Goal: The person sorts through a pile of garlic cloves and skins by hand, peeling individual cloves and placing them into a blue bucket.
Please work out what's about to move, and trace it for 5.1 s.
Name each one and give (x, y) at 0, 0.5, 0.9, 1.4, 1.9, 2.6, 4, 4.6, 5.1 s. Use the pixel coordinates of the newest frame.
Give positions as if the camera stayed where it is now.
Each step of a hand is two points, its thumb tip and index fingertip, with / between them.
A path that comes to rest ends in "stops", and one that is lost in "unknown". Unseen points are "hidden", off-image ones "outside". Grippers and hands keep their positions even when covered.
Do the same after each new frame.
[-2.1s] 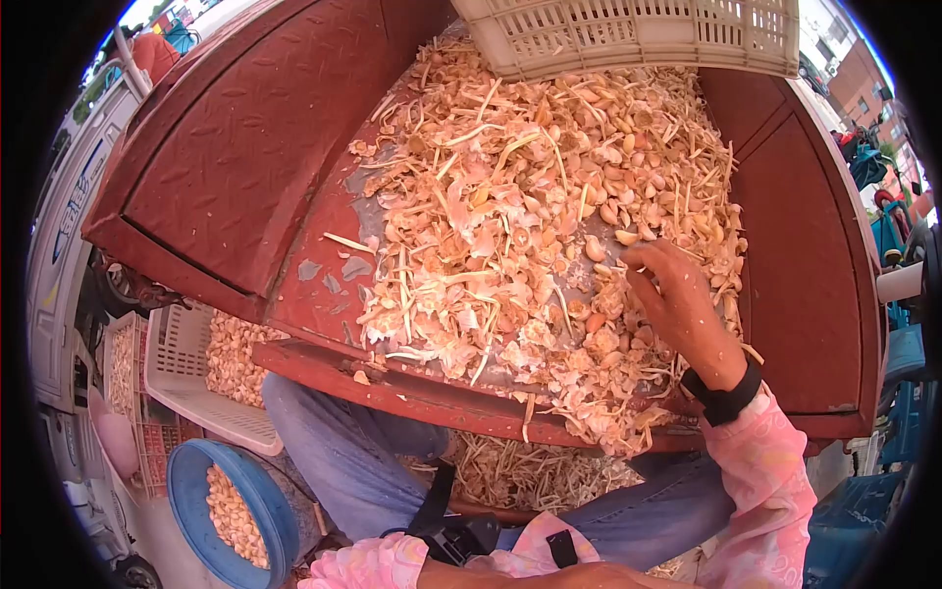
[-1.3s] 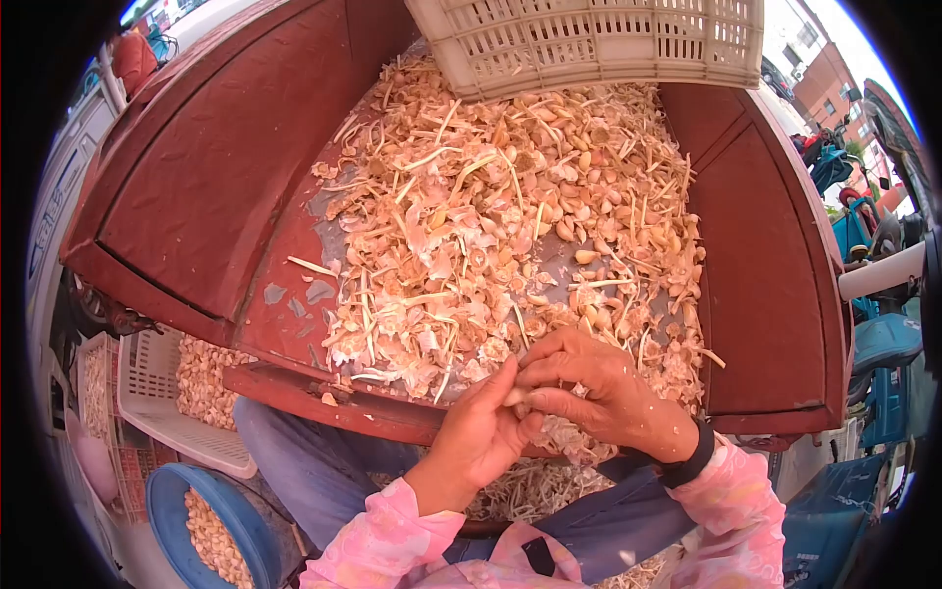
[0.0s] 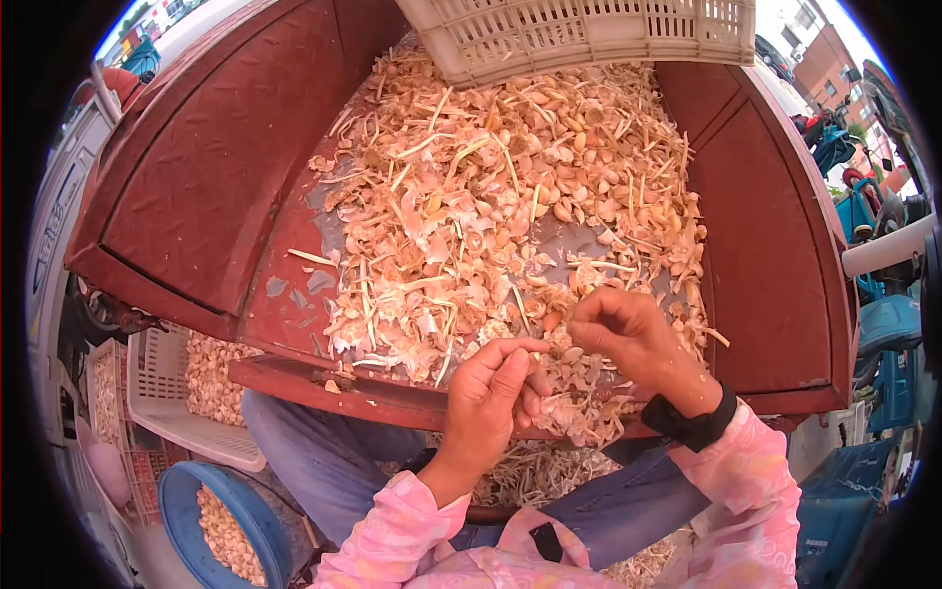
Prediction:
handful of garlic cloves: hidden hidden hidden hidden hidden (494, 357) (537, 412) (512, 387) (522, 407)
garlic clove: hidden hidden (525, 334) (526, 332) (529, 346) (495, 337) hidden hidden hidden
garlic clove: hidden hidden hidden hidden hidden hidden hidden (545, 373) (571, 400)
left hand: (523, 357)/(546, 348) (504, 342)/(530, 330) (509, 329)/(530, 319) (515, 336)/(527, 322) (537, 349)/(537, 332) (473, 329)/(505, 314) (539, 375)/(554, 354) (539, 380)/(542, 365) (552, 398)/(556, 385)
right hand: (581, 320)/(583, 318) (583, 266)/(577, 251) (546, 330)/(539, 316) (545, 341)/(537, 325) (554, 352)/(563, 345) (535, 256)/(535, 241) (555, 385)/(551, 350) (569, 380)/(562, 368) (577, 370)/(581, 361)

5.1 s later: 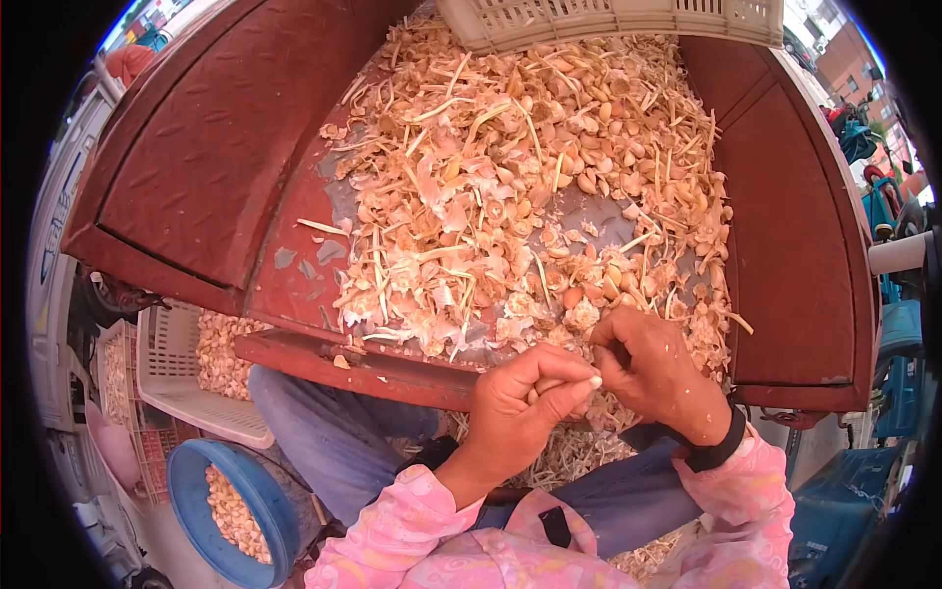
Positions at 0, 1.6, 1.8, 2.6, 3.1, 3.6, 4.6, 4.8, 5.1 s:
handful of garlic cloves: (542, 389) (564, 340) hidden hidden hidden hidden (542, 368) (461, 436) (260, 473)
left hand: (575, 380)/(579, 366) (606, 329)/(598, 304) (590, 322)/(597, 314) unknown
right hand: (601, 351)/(605, 341) (608, 328)/(609, 318) (618, 333)/(626, 319) unknown

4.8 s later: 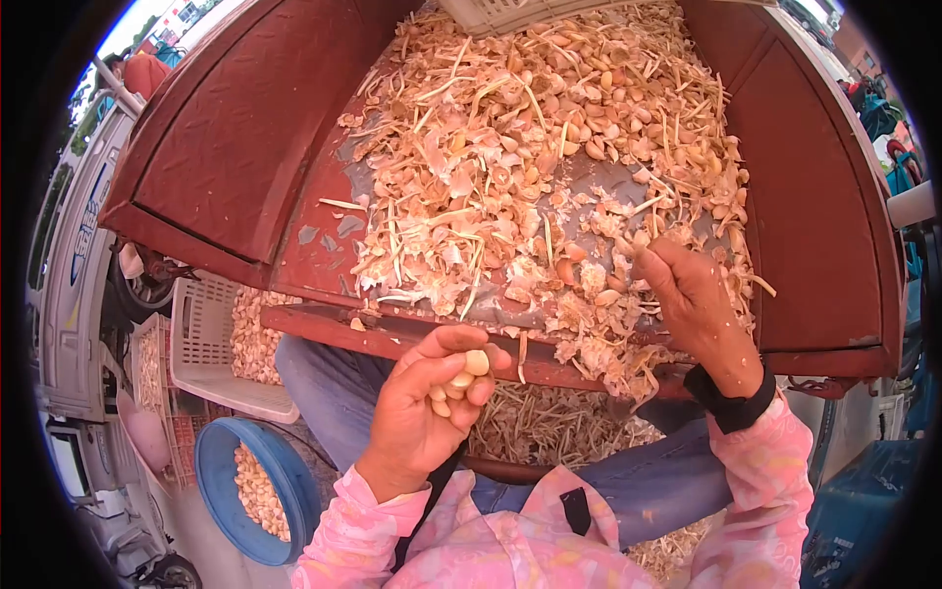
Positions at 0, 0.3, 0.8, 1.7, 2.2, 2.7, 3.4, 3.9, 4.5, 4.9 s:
handful of garlic cloves: (458, 383) (273, 431) (223, 443) hidden hidden hidden hidden hidden hidden hidden
left hand: (448, 346)/(480, 338) (254, 413)/(265, 404) (205, 428)/(214, 419) (300, 428)/(302, 419) (315, 418)/(322, 411) (450, 426)/(484, 427) (245, 497)/(244, 480) (276, 492)/(293, 492) (287, 578)/(290, 575) (386, 436)/(457, 415)
right hand: (641, 259)/(647, 269) (632, 295)/(615, 297) (550, 472)/(542, 468) (516, 381)/(523, 379) (495, 386)/(501, 383) (459, 466)/(450, 443) (512, 424)/(485, 399) (575, 336)/(571, 318) (606, 238)/(609, 236) (539, 439)/(531, 410)

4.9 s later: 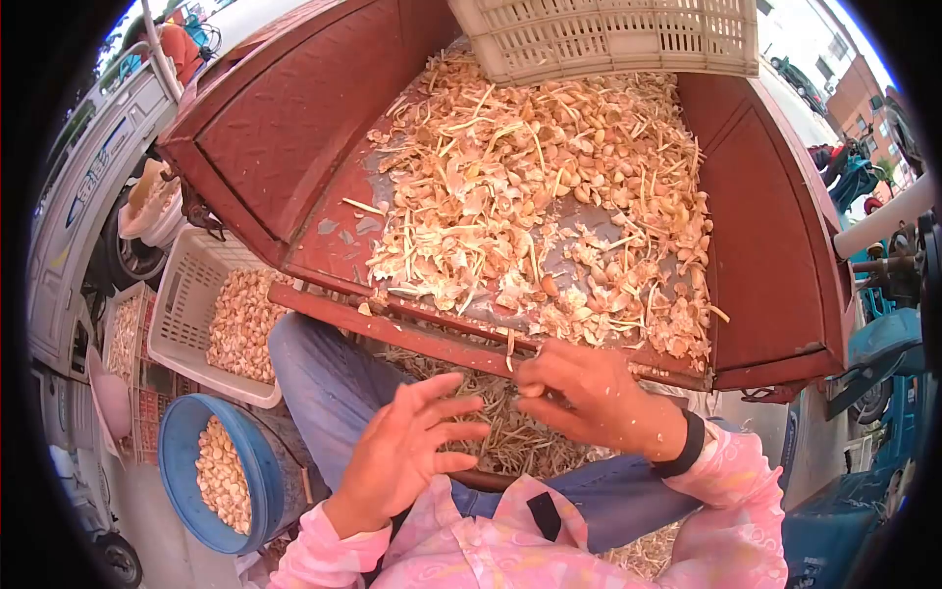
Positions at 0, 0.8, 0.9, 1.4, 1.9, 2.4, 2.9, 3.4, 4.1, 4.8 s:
garlic clove: hidden hidden hidden (623, 303) (530, 325) hidden hidden hidden hidden hidden
left hand: (400, 386)/(457, 382) (588, 321)/(589, 309) (592, 325)/(594, 310) (608, 300)/(619, 294) (526, 289)/(545, 303) (249, 278)/(253, 263) (582, 299)/(583, 290) (566, 298)/(572, 293) (581, 302)/(585, 297) (203, 310)/(198, 301)
right hand: (527, 405)/(524, 375) (620, 294)/(620, 294) (631, 290)/(626, 293) (635, 297)/(633, 288) (642, 294)/(645, 282) (620, 310)/(617, 287) (586, 305)/(591, 298) (578, 311)/(586, 308) (590, 305)/(599, 311) (625, 273)/(625, 254)

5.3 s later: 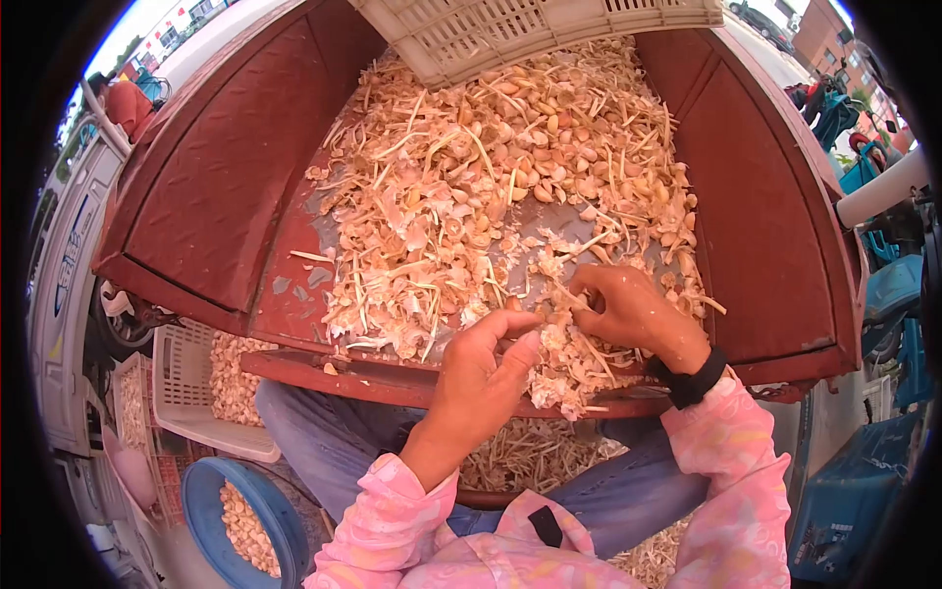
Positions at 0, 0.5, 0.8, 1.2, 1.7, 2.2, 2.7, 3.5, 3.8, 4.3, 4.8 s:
garlic clove: hidden (545, 331) (546, 348) (545, 347) (525, 335) (505, 322) (524, 377) (533, 361) (537, 354) (199, 399) hidden
garlic clove: hidden hidden hidden hidden hidden hidden hidden (538, 335) (533, 325) (546, 350) (487, 417)
left hand: (537, 339)/(537, 325) (539, 320)/(546, 307) (551, 347)/(554, 328) (539, 332)/(547, 315) (510, 298)/(518, 282) (504, 324)/(506, 293) (518, 339)/(535, 314) (530, 349)/(544, 338) (518, 349)/(535, 351) (183, 409)/(190, 403) (225, 505)/(239, 479)
right hand: (585, 309)/(583, 291) (560, 341)/(548, 317) (557, 351)/(550, 332) (553, 350)/(556, 333) (563, 252)/(550, 250) (572, 286)/(580, 279) (542, 368)/(536, 343) (546, 336)/(555, 326) (544, 326)/(548, 321) (555, 349)/(563, 345) (500, 428)/(501, 409)

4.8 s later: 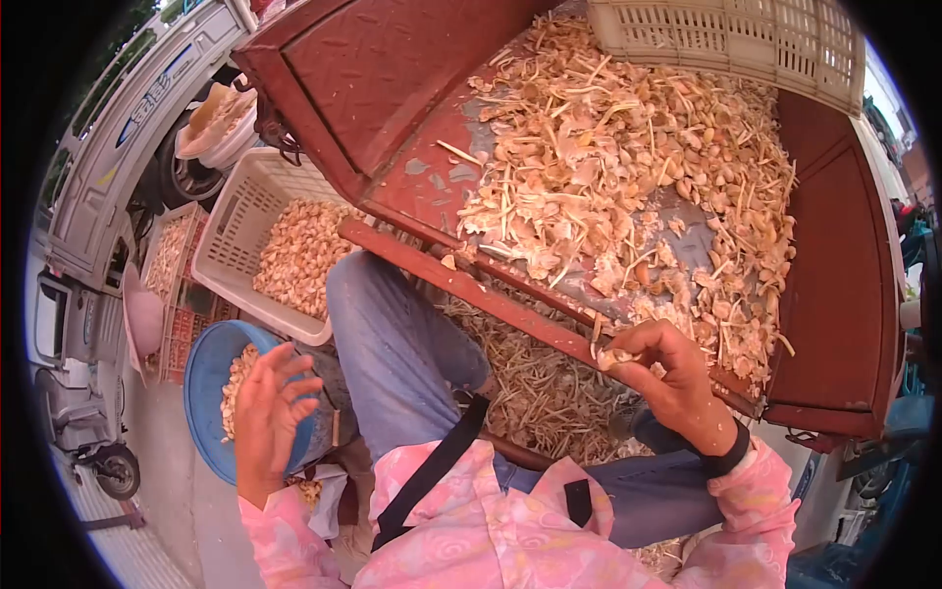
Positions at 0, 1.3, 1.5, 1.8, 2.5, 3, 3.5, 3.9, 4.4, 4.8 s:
garlic clove: hidden (697, 306) (682, 329) (642, 337) (646, 327) (648, 319) (649, 323) (650, 326) hidden hidden
left hand: (264, 370)/(288, 347) (348, 355)/(358, 314) (659, 327)/(669, 324) (662, 304)/(675, 312) (677, 295)/(686, 292) (669, 286)/(681, 296) (681, 292)/(690, 293) (670, 286)/(682, 294) (263, 193)/(286, 179) (638, 272)/(653, 253)
right hand: (617, 372)/(628, 353) (708, 306)/(702, 300) (686, 332)/(681, 322) (730, 258)/(731, 252) (724, 262)/(724, 249) (738, 272)/(740, 262) (721, 270)/(720, 264) (697, 279)/(698, 272) (705, 298)/(702, 291) (728, 304)/(731, 302)

